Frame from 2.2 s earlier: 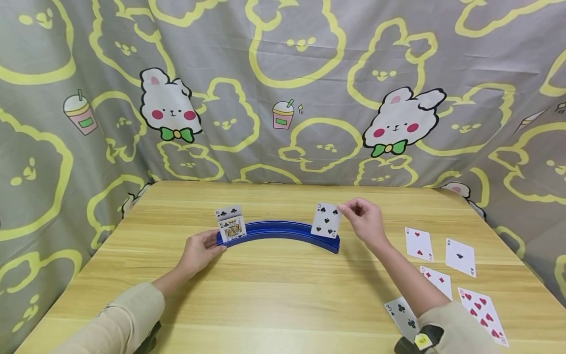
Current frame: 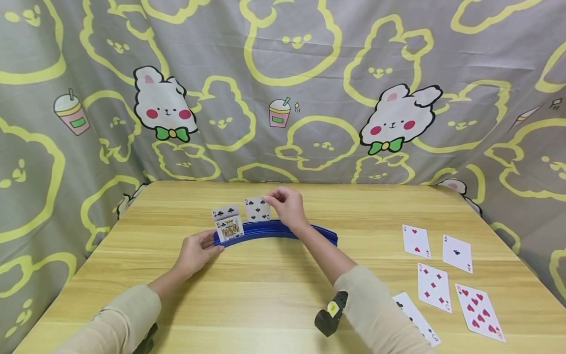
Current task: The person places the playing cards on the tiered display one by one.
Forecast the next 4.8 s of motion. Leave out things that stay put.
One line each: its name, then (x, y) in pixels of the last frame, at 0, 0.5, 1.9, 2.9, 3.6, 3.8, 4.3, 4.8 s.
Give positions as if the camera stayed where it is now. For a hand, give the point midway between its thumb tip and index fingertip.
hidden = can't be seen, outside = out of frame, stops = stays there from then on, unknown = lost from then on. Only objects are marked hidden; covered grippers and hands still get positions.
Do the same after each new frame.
right hand: (264, 199) (264, 202) (304, 194) (347, 197) (376, 204) (385, 206) (410, 212) (424, 219)

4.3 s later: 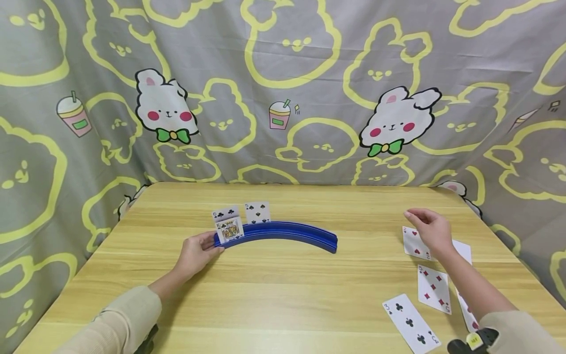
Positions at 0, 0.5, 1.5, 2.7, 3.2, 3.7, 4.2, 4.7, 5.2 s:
two of hearts playing card: (416, 243) (416, 243) (417, 243) (410, 243) (406, 241) (398, 237) (389, 234) (374, 231) (361, 229)
right hand: (409, 214) (423, 221) (427, 236) (426, 237) (422, 233) (416, 226) (409, 221) (394, 219) (379, 219)

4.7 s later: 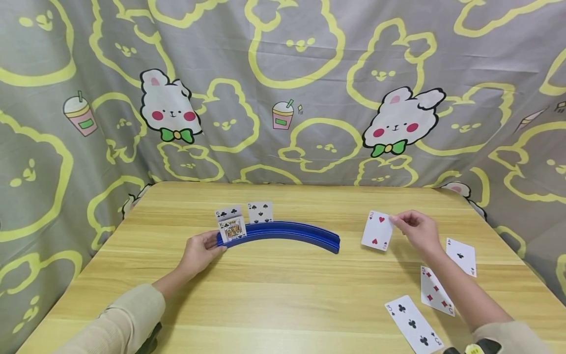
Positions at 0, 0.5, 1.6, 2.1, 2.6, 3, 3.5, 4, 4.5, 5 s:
two of hearts playing card: (378, 231) (363, 229) (322, 230) (298, 227) (277, 223) (269, 221) (265, 222) stops
right hand: (397, 220) (382, 219) (335, 219) (311, 218) (289, 214) (280, 212) (276, 213) (273, 215) (270, 217) (280, 215)

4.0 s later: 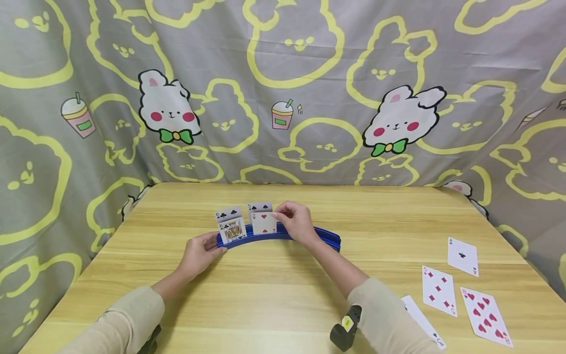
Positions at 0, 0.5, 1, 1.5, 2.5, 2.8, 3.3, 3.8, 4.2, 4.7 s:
right hand: (273, 216) (270, 218) (280, 215) (307, 211) (364, 235) (373, 247) (385, 269) (405, 289) (408, 299) (410, 302)

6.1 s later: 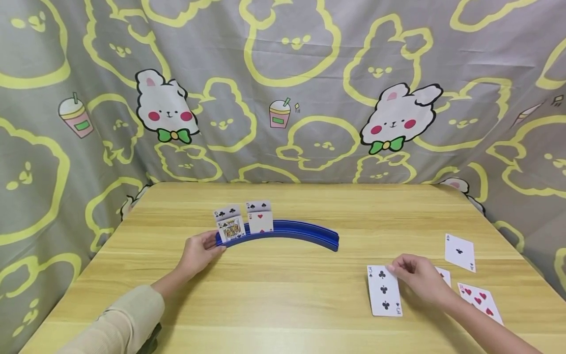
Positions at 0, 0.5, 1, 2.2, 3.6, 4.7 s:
three of clubs playing card: (384, 290) (372, 272) (357, 252) (309, 222) (290, 208) (287, 211)
right hand: (393, 272) (387, 258) (374, 239) (323, 211) (298, 199) (295, 203)

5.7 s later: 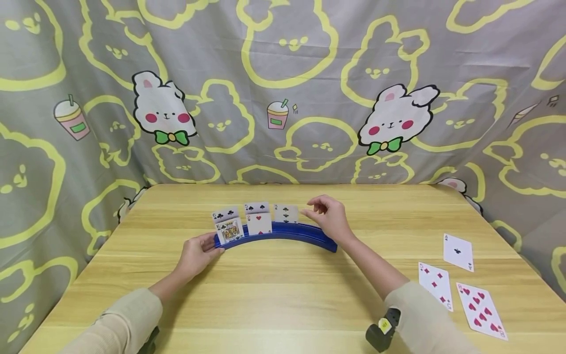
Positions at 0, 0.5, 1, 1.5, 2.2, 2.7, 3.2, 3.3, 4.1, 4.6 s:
right hand: (305, 209) (334, 209) (354, 215) (375, 219) (409, 224) (433, 233) (448, 251) (448, 253) (452, 270) (450, 276)

